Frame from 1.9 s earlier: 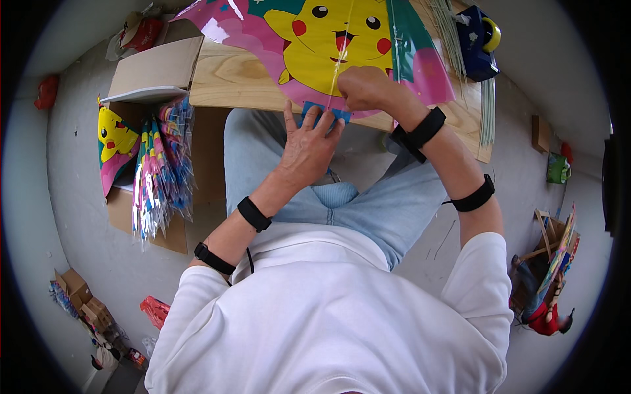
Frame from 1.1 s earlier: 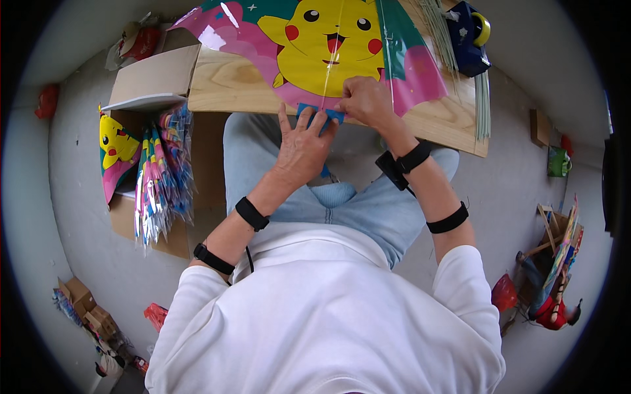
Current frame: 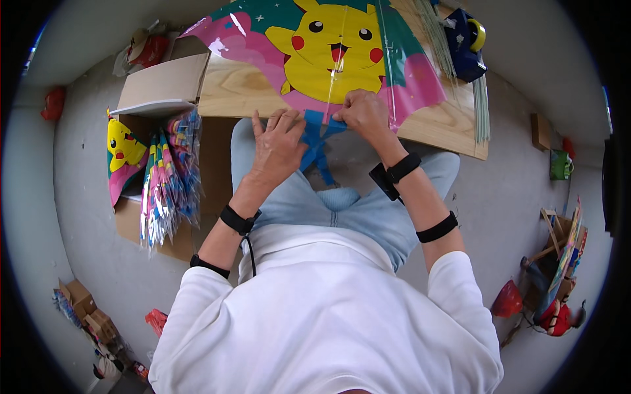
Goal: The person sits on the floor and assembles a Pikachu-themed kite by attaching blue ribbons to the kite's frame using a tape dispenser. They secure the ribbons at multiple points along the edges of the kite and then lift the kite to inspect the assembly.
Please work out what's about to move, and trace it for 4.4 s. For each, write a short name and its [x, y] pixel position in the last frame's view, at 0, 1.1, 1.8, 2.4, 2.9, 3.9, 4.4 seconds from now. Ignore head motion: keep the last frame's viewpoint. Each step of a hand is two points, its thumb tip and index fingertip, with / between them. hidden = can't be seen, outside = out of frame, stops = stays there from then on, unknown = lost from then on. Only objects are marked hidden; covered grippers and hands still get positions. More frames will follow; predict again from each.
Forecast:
Pikachu kite: [339, 40] [342, 41] [343, 39] [343, 37] [294, 39] [311, 43] [311, 43]
left hand: [301, 146]/[303, 124] [289, 142]/[282, 124] [338, 149]/[340, 139] [331, 102]/[326, 76] [268, 101]/[268, 83] [314, 115]/[328, 79] [316, 117]/[329, 80]
right hand: [335, 113]/[348, 110] [414, 86]/[415, 88] [333, 185]/[329, 159] [397, 102]/[409, 93] [400, 106]/[403, 105] [419, 4]/[426, 6] outside/[418, 2]

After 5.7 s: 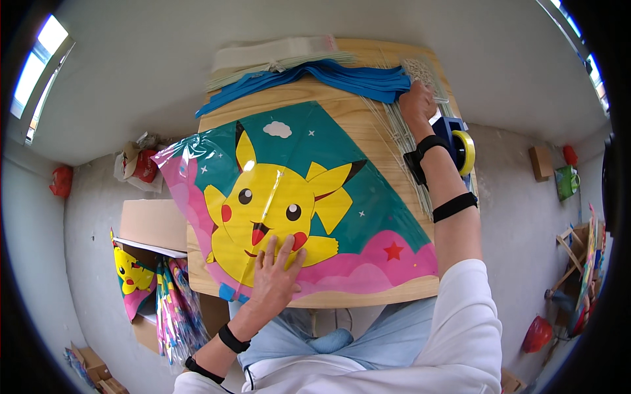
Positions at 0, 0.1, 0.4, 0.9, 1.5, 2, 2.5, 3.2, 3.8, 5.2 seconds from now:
blue ribbon strip: hidden hidden hidden hidden hidden hidden [299, 34] outside [334, 371] [395, 286]
blue ribbon strip: hidden hidden hidden hidden hidden hidden [298, 34] outside outside [325, 349]
right hand: [408, 95]/[412, 88] [409, 94]/[412, 87] [409, 74]/[405, 68] [393, 65]/[390, 66] [391, 88]/[391, 85] [393, 80]/[392, 76] [326, 15]/[319, 19] outside [357, 369]/[354, 365] [479, 290]/[476, 286]

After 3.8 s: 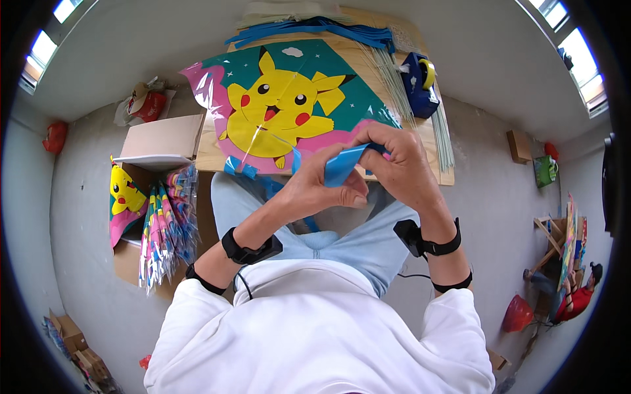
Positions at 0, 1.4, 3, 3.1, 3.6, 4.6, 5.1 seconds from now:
blue ribbon strip: [343, 163] [383, 145] [370, 157] [397, 193] [451, 233] [460, 215] [419, 219]
blue ribbon strip: [343, 163] [325, 118] [320, 104] [288, 97] [270, 89] [266, 84] [266, 84]
left hand: [361, 195]/[362, 169] [323, 116]/[321, 120] [277, 78]/[277, 81] [256, 61]/[256, 66] [285, 64]/[281, 54] [361, 192]/[364, 178] [373, 183]/[379, 174]
right hand: [363, 153]/[360, 151] [457, 184]/[454, 182] [459, 198]/[458, 198] [478, 222]/[478, 221] [516, 253]/[515, 253] [400, 195]/[403, 192] [382, 198]/[387, 186]

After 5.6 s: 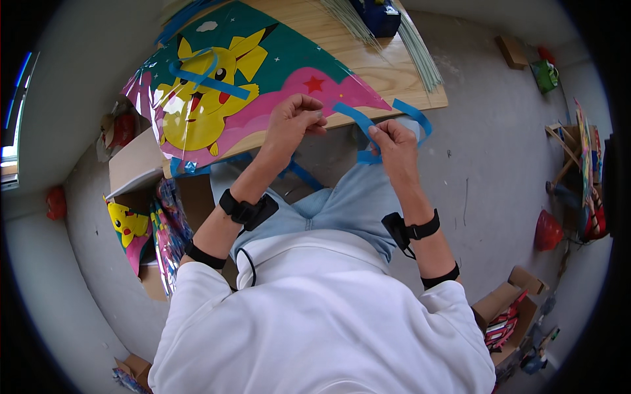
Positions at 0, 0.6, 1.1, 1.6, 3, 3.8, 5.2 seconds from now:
blue ribbon strip: [380, 158] [386, 159] [386, 159] [394, 154] [381, 161] stops
left hand: [318, 113]/[321, 106] [361, 139]/[372, 115] [363, 140]/[371, 116] [359, 144]/[367, 117] stops
right hand: [370, 130]/[370, 136] [380, 127]/[380, 137] [380, 125]/[379, 134] [405, 93]/[411, 96] [398, 24]/[397, 30] [397, 34]/[402, 34] [395, 22]/[391, 28]

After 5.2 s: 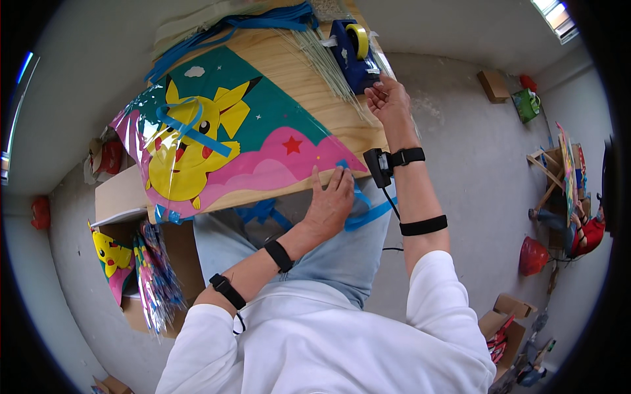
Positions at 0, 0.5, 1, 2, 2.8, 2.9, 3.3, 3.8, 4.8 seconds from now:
Pikachu kite: [204, 133] [204, 133] [204, 133] [204, 133] [204, 133] [204, 133] [204, 133] [204, 133] [243, 118]
blue ribbon strip: [359, 221] [359, 220] [359, 221] [362, 221] [363, 222] [362, 222] [362, 223] [363, 223] [397, 174]
left hand: [339, 206]/[349, 178] [339, 207]/[349, 178] [339, 205]/[348, 177] [340, 206]/[349, 177] [342, 207]/[348, 176] [343, 207]/[349, 176] [343, 207]/[348, 177] [342, 207]/[349, 176] [237, 196]/[226, 168]
right hand: [382, 78]/[378, 84] [376, 81]/[373, 81] [373, 94]/[373, 97] [342, 152]/[339, 154] [338, 153]/[334, 154] [337, 153]/[333, 153] [335, 148]/[333, 147] [337, 157]/[348, 151] [410, 85]/[411, 81]

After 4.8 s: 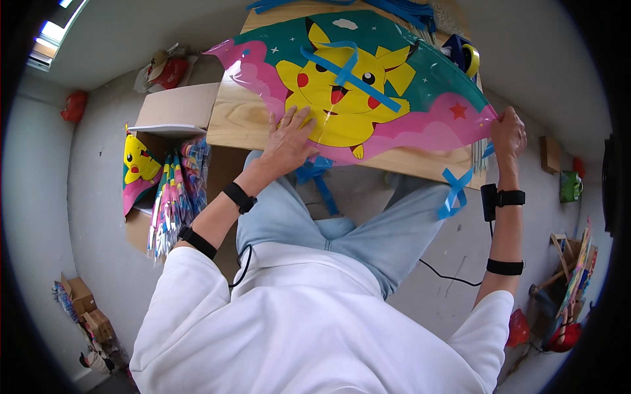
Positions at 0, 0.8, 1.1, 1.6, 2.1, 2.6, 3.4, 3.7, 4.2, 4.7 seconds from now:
Pikachu kite: [347, 81] [381, 88] [384, 86] [384, 86] [384, 86] [384, 86] [384, 86] [377, 85] [370, 92] [335, 92]
blue ribbon strip: [340, 71] [353, 46] [332, 47] [188, 146] [193, 184] [149, 182] [165, 177] [166, 168] [182, 158] [196, 148]
left hand: [315, 151]/[315, 119] [361, 168]/[368, 145] [319, 146]/[315, 123] [246, 139]/[255, 140] [237, 217]/[236, 219] [208, 164]/[222, 156] [203, 168]/[205, 168] [203, 164]/[202, 160] [237, 158]/[241, 162] [239, 145]/[241, 152]
right hand: [501, 121]/[502, 118] [373, 99]/[384, 92] [342, 88]/[350, 74] [264, 160]/[269, 158] [241, 129]/[236, 132] [227, 162]/[224, 167] [236, 175]/[232, 158] [285, 140]/[290, 114] [310, 165]/[317, 135] [260, 154]/[258, 127]

